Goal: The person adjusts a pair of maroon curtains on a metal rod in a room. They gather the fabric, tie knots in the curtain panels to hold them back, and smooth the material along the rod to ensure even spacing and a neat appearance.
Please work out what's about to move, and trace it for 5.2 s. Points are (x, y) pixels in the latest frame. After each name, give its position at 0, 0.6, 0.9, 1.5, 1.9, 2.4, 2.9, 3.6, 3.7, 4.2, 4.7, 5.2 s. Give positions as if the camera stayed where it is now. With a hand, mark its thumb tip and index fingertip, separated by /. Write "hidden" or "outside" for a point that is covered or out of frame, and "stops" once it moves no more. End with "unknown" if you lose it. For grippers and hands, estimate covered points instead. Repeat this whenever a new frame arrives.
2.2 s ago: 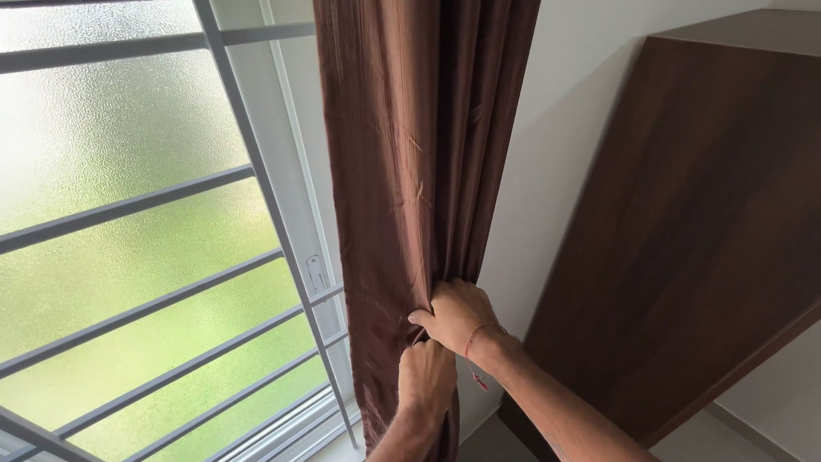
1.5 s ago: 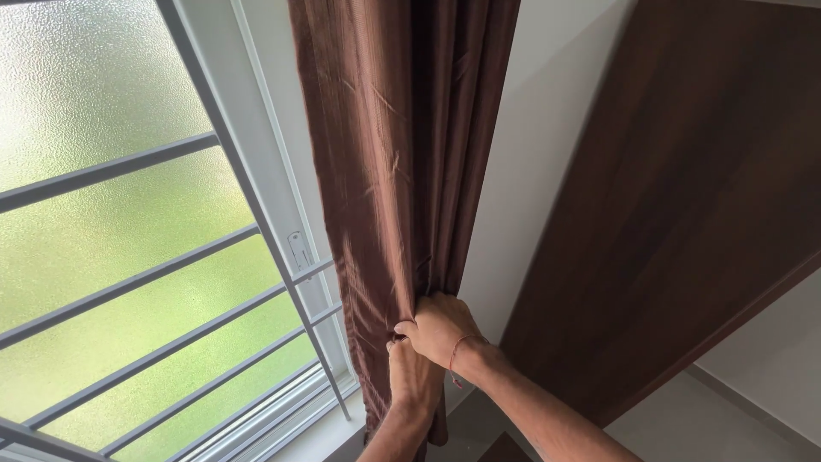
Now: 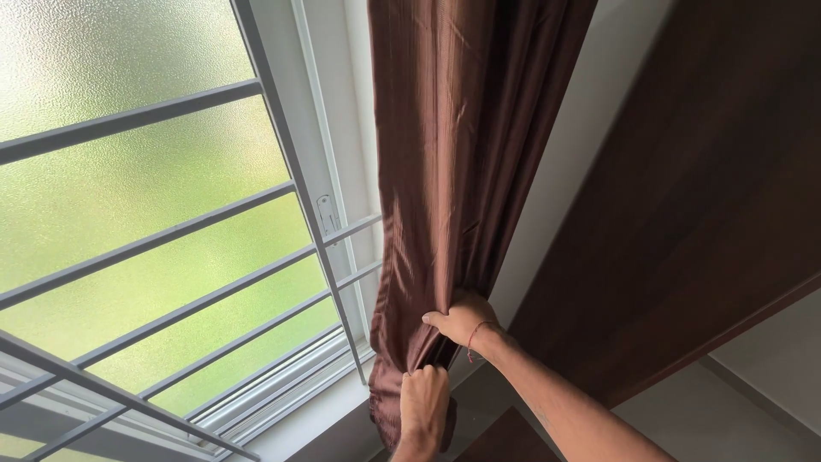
maroon eyelet curtain panel: (452, 199) (451, 201) (445, 197) (456, 201) (440, 212) (436, 178) (460, 114) outside outside outside outside outside
left hand: (435, 388)/(434, 389) (427, 406)/(425, 399) (418, 409)/(419, 408) (412, 390)/(413, 384) (403, 402)/(404, 405) (434, 351)/(412, 338) (443, 162)/(409, 182) (554, 16)/outside (576, 13)/outside outside (516, 9)/outside outside
right hand: (426, 320)/(440, 315) (416, 324)/(440, 322) (408, 345)/(422, 331) (422, 330)/(435, 334) (407, 340)/(419, 347) (415, 295)/(424, 311) (600, 76)/(567, 138) outside outside outside outside outside

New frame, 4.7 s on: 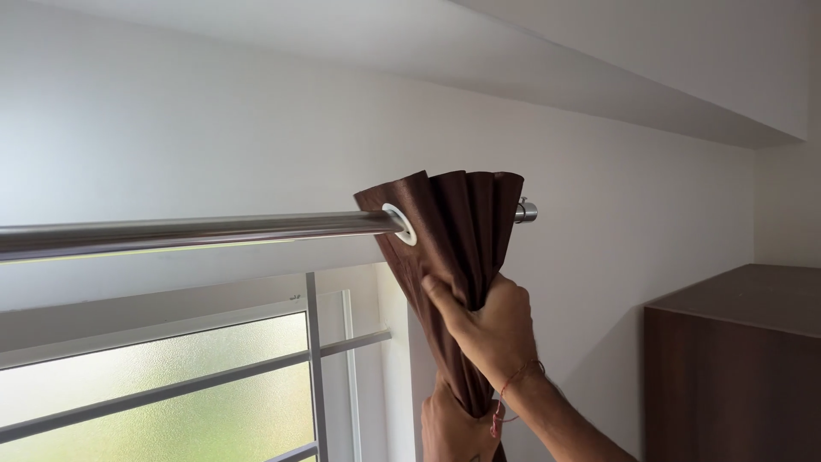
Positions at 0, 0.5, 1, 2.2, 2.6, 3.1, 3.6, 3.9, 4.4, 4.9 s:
maroon eyelet curtain panel: (452, 269) (462, 283) (458, 299) (465, 312) (472, 326) (479, 342) (490, 404) (497, 427) outside outside
left hand: (497, 403)/(470, 370) (535, 367)/(422, 316) (475, 380)/(439, 349) (489, 402)/(475, 400) (502, 435)/(495, 433) outside outside outside outside outside
right hand: (432, 284)/(450, 305) (450, 295)/(468, 300) (455, 289)/(479, 327) (463, 309)/(482, 349) (461, 386)/(462, 396) (469, 451)/(471, 452) outside outside outside outside

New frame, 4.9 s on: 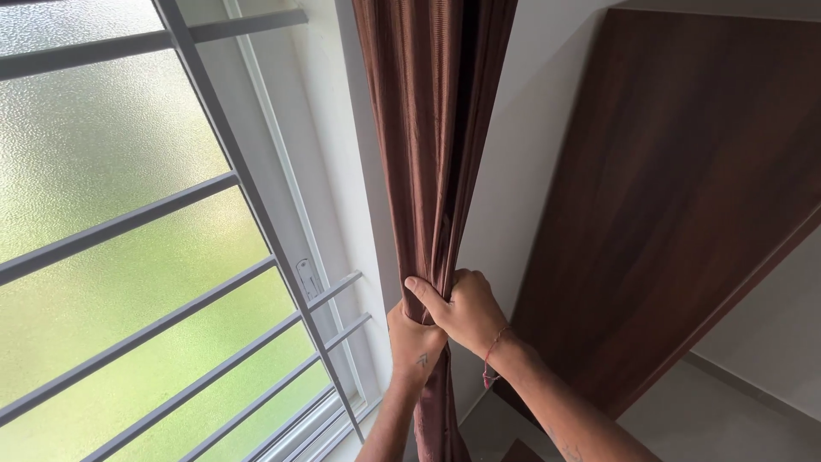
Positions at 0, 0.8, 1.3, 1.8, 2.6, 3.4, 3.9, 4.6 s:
maroon eyelet curtain panel: (430, 193) (420, 201) (427, 169) (462, 6) outside outside outside outside
left hand: (447, 306)/(443, 299) (462, 309)/(445, 309) (479, 292)/(410, 260) (469, 169)/(394, 114) outside unknown
right hand: (415, 283)/(426, 303) (433, 298)/(450, 325) (448, 272)/(446, 258) (572, 24)/(563, 1) outside outside outside outside

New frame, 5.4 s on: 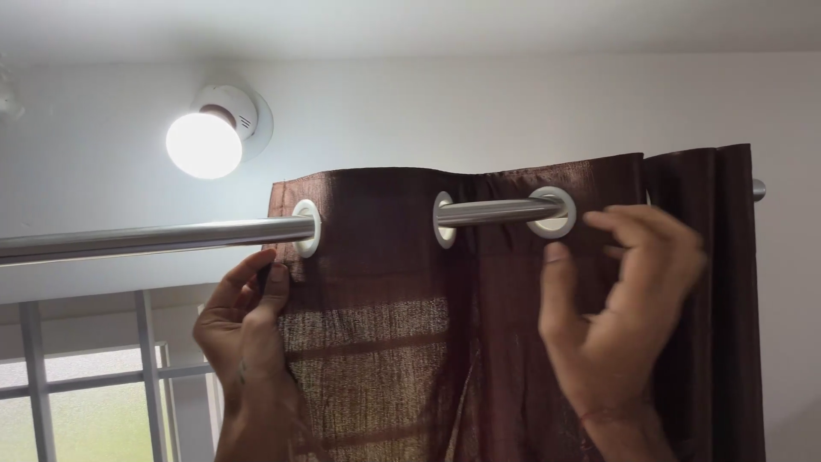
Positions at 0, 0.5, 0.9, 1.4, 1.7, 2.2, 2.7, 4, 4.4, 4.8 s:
maroon eyelet curtain panel: (513, 321) (525, 329) (523, 326) (521, 326) (508, 329) (462, 340) (483, 354) (455, 396) (425, 393) (414, 363)
left hand: (285, 272)/(274, 255) (345, 270)/(292, 256) (363, 306)/(376, 247) (423, 323)/(407, 274) (391, 335)/(363, 279) (334, 345)/(282, 295) (401, 356)/(372, 299) (114, 306)/(148, 313) (69, 308)/(49, 302) (77, 312)/outside
right hand: (549, 244)/(588, 215) (512, 276)/(547, 219) (652, 250)/(699, 215) (668, 254)/(678, 234) (707, 255)/(750, 211) (611, 287)/(674, 218) (551, 302)/(586, 246) (538, 310)/(593, 269) (513, 318)/(579, 261) (452, 344)/(493, 250)

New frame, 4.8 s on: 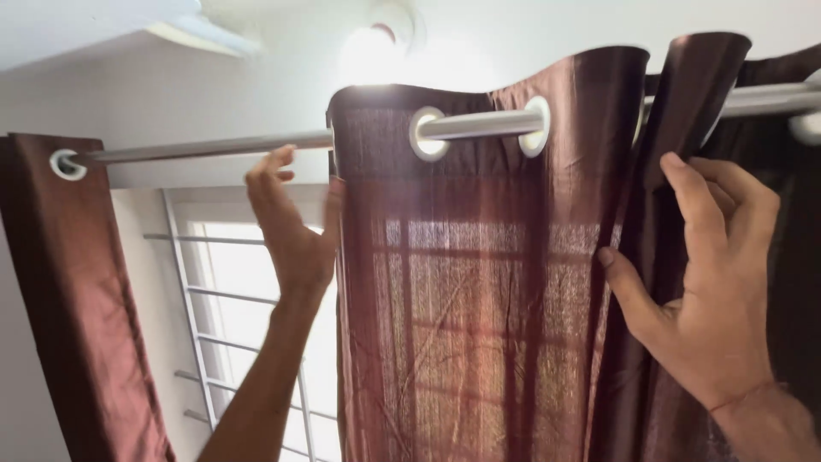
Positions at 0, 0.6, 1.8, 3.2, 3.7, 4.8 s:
maroon eyelet curtain panel: (558, 263) (571, 266) (586, 269) (604, 261) (570, 242) (627, 336)
left hand: (334, 183)/(286, 155) (363, 207)/(362, 155) (551, 277)/(533, 230) (791, 276)/(734, 208) outside (811, 366)/(731, 272)
right hand: (604, 257)/(670, 161) (609, 246)/(634, 172) (602, 257)/(605, 194) outside outside outside

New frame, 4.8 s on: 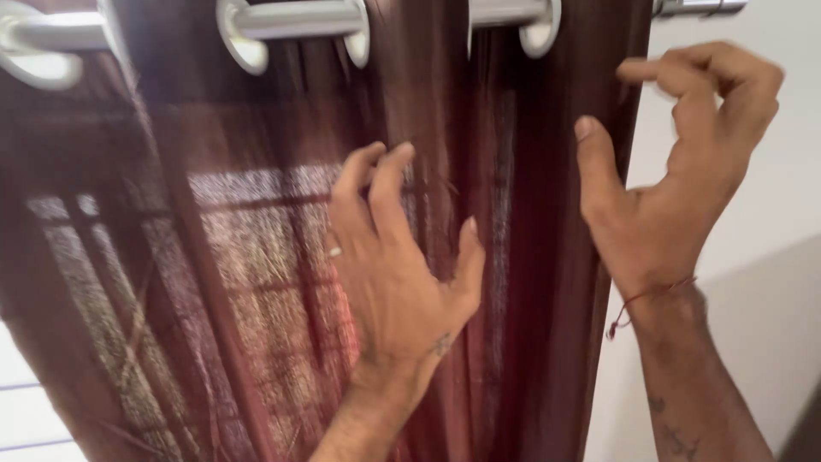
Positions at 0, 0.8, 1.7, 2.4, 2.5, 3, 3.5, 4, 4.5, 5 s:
maroon eyelet curtain panel: (333, 231) (377, 317) (364, 325) (342, 270) (341, 265) (334, 265) (344, 351) (325, 339) (276, 415) outside
left hand: (466, 221)/(398, 148) (354, 281)/(259, 279) (49, 347)/(74, 304) outside outside outside (32, 262)/(60, 275) (103, 320)/(112, 316) (141, 347)/(148, 326) (127, 382)/(143, 364)
right hand: (588, 134)/(611, 102) (443, 255)/(474, 203) (289, 306)/(297, 279) (249, 338)/(256, 308) (239, 332)/(246, 302) (160, 308)/(180, 282) (154, 304)/(160, 289) (162, 282)/(174, 271) (155, 270)/(181, 266) (104, 400)/(190, 348)

